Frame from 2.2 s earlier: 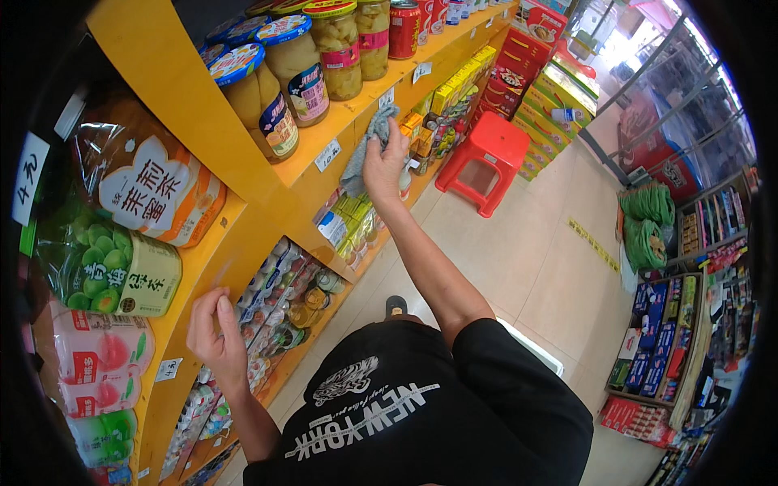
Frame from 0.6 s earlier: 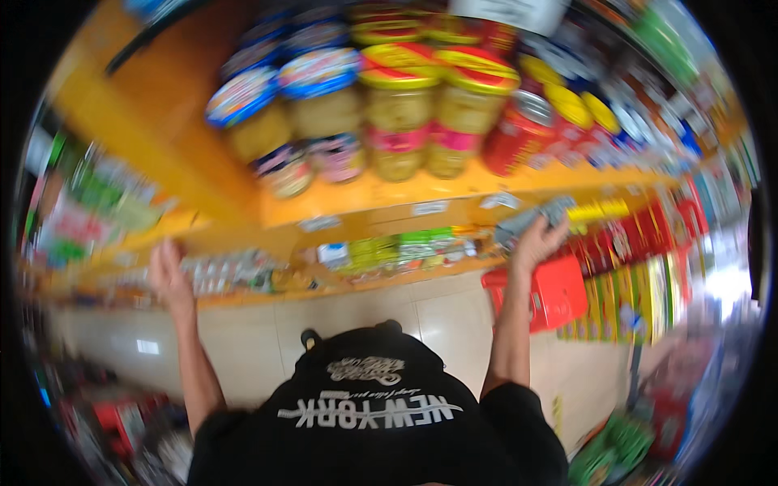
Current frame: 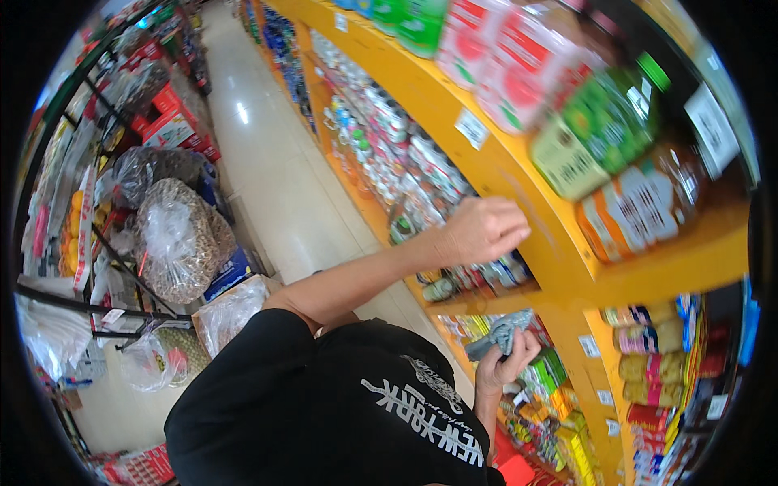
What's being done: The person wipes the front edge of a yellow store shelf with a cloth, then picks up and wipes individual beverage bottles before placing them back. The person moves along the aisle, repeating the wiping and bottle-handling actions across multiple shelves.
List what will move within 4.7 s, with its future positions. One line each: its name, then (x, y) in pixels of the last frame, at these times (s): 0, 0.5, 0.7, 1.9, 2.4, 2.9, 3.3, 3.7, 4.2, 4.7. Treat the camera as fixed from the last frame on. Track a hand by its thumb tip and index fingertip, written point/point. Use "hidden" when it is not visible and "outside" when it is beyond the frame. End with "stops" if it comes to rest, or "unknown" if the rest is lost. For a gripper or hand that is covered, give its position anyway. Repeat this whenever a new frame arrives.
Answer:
blue-gray cleaning cloth: (500, 334) (464, 195) (420, 170) (329, 24) (301, 41) (285, 59) (296, 59) (308, 62) (317, 72) (312, 65)
left hand: (522, 231)/(517, 227) (352, 178)/(349, 181) (339, 172)/(337, 176) (262, 75)/(264, 77) (255, 74)/(254, 78) (269, 66)/(268, 70) (275, 62)/(274, 66) (265, 59)/(265, 60) (260, 63)/(259, 65) (267, 63)/(268, 66)
right hand: (505, 345)/(517, 329) (472, 199)/(492, 179) (430, 171)/(441, 148) (332, 22)/(340, 7) (303, 42)/(307, 29) (287, 63)/(292, 51) (297, 59)/(306, 51) (311, 59)/(321, 55) (317, 68)/(330, 66) (311, 66)/(317, 63)

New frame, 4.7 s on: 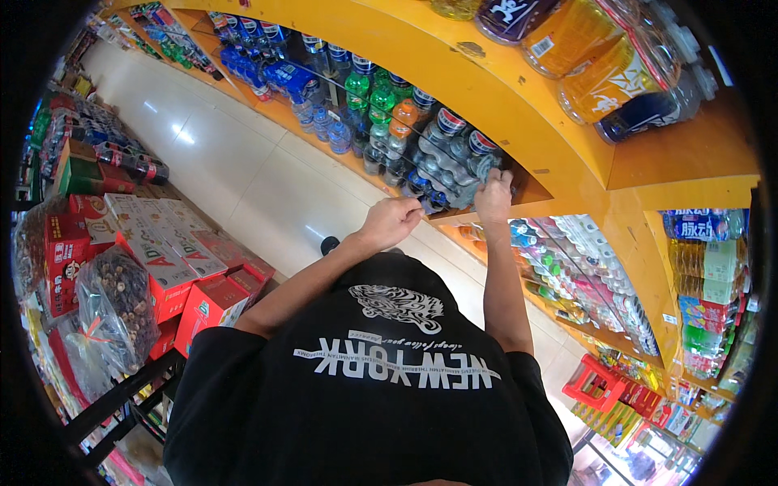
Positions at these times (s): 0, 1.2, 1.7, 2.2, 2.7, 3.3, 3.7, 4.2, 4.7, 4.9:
blue-gray cleaning cloth: (478, 177) (586, 170) (589, 202) (584, 194) (581, 145) (537, 111) (459, 141) (429, 167) (447, 150) (438, 155)
orange sports drink bottle: (620, 77) (620, 77) (623, 69) (607, 65) (548, 68) (476, 110) (433, 84) (398, 75) (380, 77) (369, 80)
left hand: (420, 212)/(416, 211) (589, 97)/(582, 40) (612, 100)/(596, 33) (601, 95)/(585, 36) (544, 131)/(527, 72) (469, 168)/(455, 99) (419, 125)/(413, 70) (366, 76)/(391, 49) (365, 66)/(379, 36) (373, 64)/(361, 37)
right hand: (483, 184)/(489, 176) (577, 188)/(611, 163) (577, 215)/(612, 197) (567, 210)/(606, 190) (562, 157)/(611, 130) (517, 111)/(531, 76) (460, 136)/(454, 108) (450, 144)/(400, 116) (392, 181)/(428, 118) (372, 186)/(428, 125)

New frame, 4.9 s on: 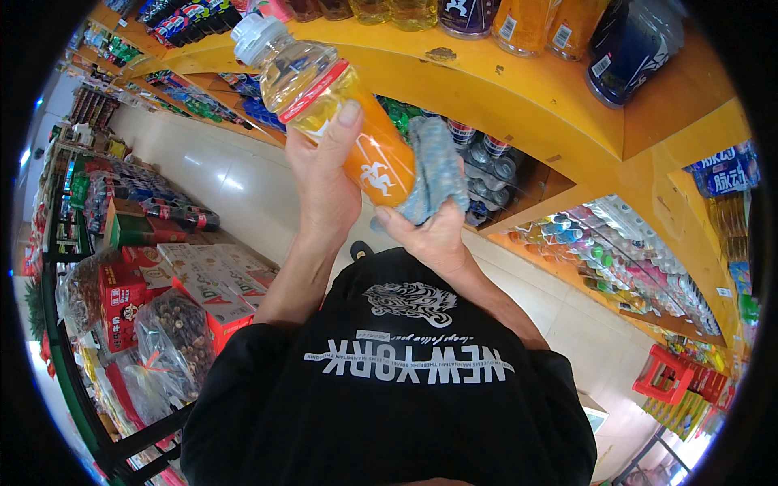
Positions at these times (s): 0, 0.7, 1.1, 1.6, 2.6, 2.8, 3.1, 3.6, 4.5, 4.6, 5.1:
blue-gray cleaning cloth: (434, 168) (460, 112) (426, 151) (408, 184) (405, 210) (408, 194) (454, 157) (429, 174) (466, 192) (466, 195) (493, 196)
orange sports drink bottle: (334, 119) (388, 151) (354, 138) (308, 131) (316, 121) (324, 121) (326, 131) (333, 123) (539, 22) (550, 25) (586, 27)
left hand: (335, 104)/(329, 80) (380, 181)/(405, 115) (346, 168)/(358, 101) (229, 132)/(309, 75) (203, 143)/(320, 58) (218, 143)/(314, 59) (298, 118)/(309, 87) (293, 145)/(334, 90) (566, 20)/outside (586, 24)/outside (622, 47)/outside
right hand: (378, 210)/(418, 141) (428, 129)/(406, 97) (394, 166)/(393, 116) (412, 176)/(379, 162) (431, 141)/(360, 147) (423, 157)/(381, 140) (385, 201)/(418, 130) (435, 163)/(405, 138) (471, 178)/(450, 169) (469, 184)/(449, 177) (489, 192)/(475, 183)

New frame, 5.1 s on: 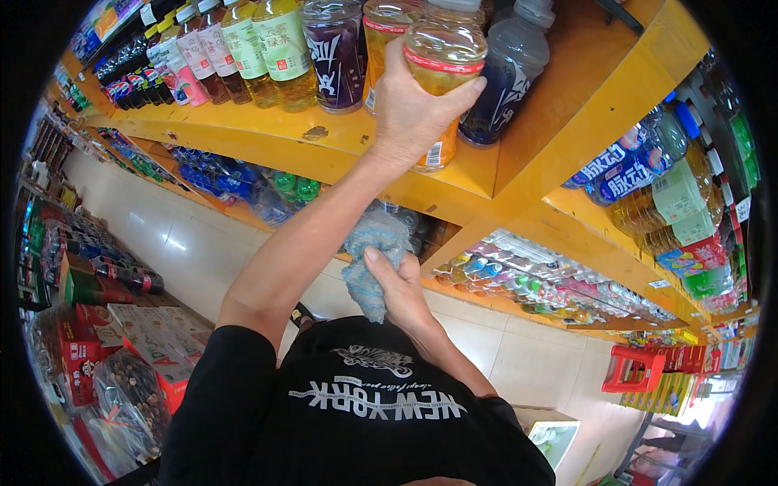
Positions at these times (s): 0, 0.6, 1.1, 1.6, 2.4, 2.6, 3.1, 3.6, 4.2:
blue-gray cleaning cloth: (373, 253) (378, 255) (369, 260) (372, 266) (365, 269) (361, 266) (357, 257) (355, 263) (364, 254)
orange sports drink bottle: (440, 79) (458, 75) (457, 77) (452, 73) (452, 71) (451, 71) (441, 86) stops
orange sports drink bottle: (387, 43) (387, 43) (387, 43) (387, 43) (387, 43) (387, 43) (387, 43) (389, 69) (386, 68)
left hand: (481, 87)/(431, 42) (488, 108)/(431, 51) (460, 129)/(423, 77) (457, 121)/(416, 73) (441, 125)/(410, 83) (426, 125)/(403, 89) (388, 26)/outside outside outside
right hand: (366, 251)/(358, 243) (369, 251)/(360, 245) (360, 255)/(352, 248) (363, 255)/(356, 246) (353, 260)/(347, 251) (350, 259)/(344, 251) (349, 255)/(342, 254) (347, 262)/(341, 256) (357, 254)/(350, 248)

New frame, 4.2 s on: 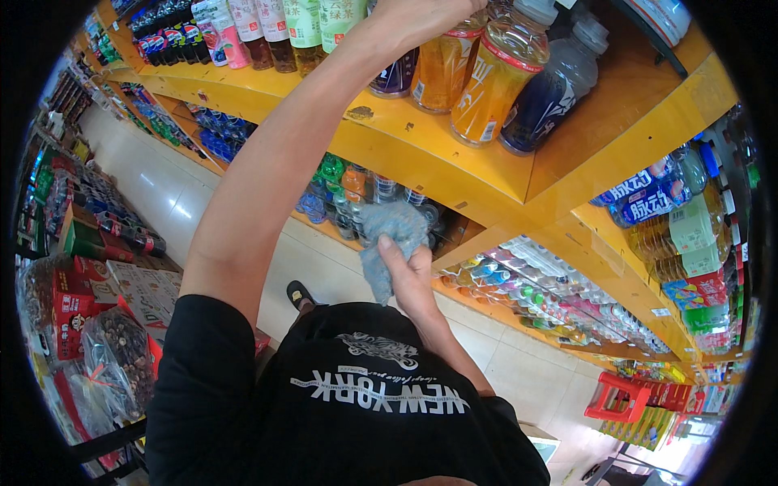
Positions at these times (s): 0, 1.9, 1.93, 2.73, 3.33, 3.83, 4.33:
blue-gray cleaning cloth: (389, 239) (410, 208) (404, 219) (426, 211) (417, 244) (416, 206) (409, 206)
orange sports drink bottle: (446, 61) (364, 186) (364, 187) (327, 179) (328, 179) (354, 203) (344, 207)
left hand: outside (361, 75)/outside (355, 75)/outside (246, 98)/(277, 81) (266, 130)/(285, 99) (352, 176)/(356, 124) (320, 171)/(337, 120)
right hand: (383, 239)/(375, 232) (415, 197)/(392, 172) (420, 197)/(385, 178) (397, 229)/(404, 192) (353, 249)/(389, 216) (357, 231)/(395, 164) (361, 227)/(376, 173)

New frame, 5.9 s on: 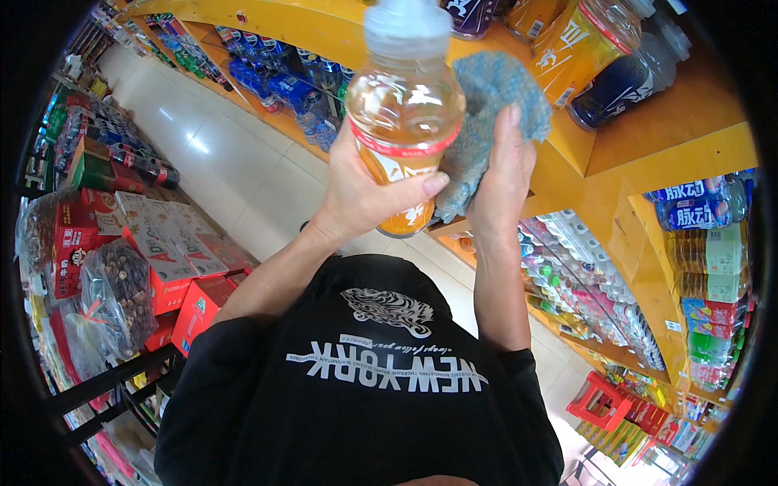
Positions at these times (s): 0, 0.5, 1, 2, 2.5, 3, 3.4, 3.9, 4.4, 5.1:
blue-gray cleaning cloth: (489, 115) (500, 126) (386, 121) (495, 102) (558, 122) (529, 115) (529, 116) (528, 117) (530, 121) (533, 122)
orange sports drink bottle: (402, 136) (420, 130) (426, 124) (416, 139) (421, 26) (501, 7) (514, 16) (511, 16) (518, 18) (525, 20)
left hand: (444, 184)/(408, 97) (446, 176)/(407, 102) (438, 185)/(424, 118) (438, 191)/(427, 108) (476, 52)/outside (545, 21)/outside (550, 29)/outside (513, 63)/(483, 16) (512, 57)/(485, 22) (511, 52)/(483, 31)
right hand: (503, 103)/(480, 96) (412, 148)/(470, 81) (409, 138)/(390, 99) (478, 103)/(450, 100) (544, 124)/(553, 103) (531, 134)/(542, 107) (526, 134)/(541, 110) stops

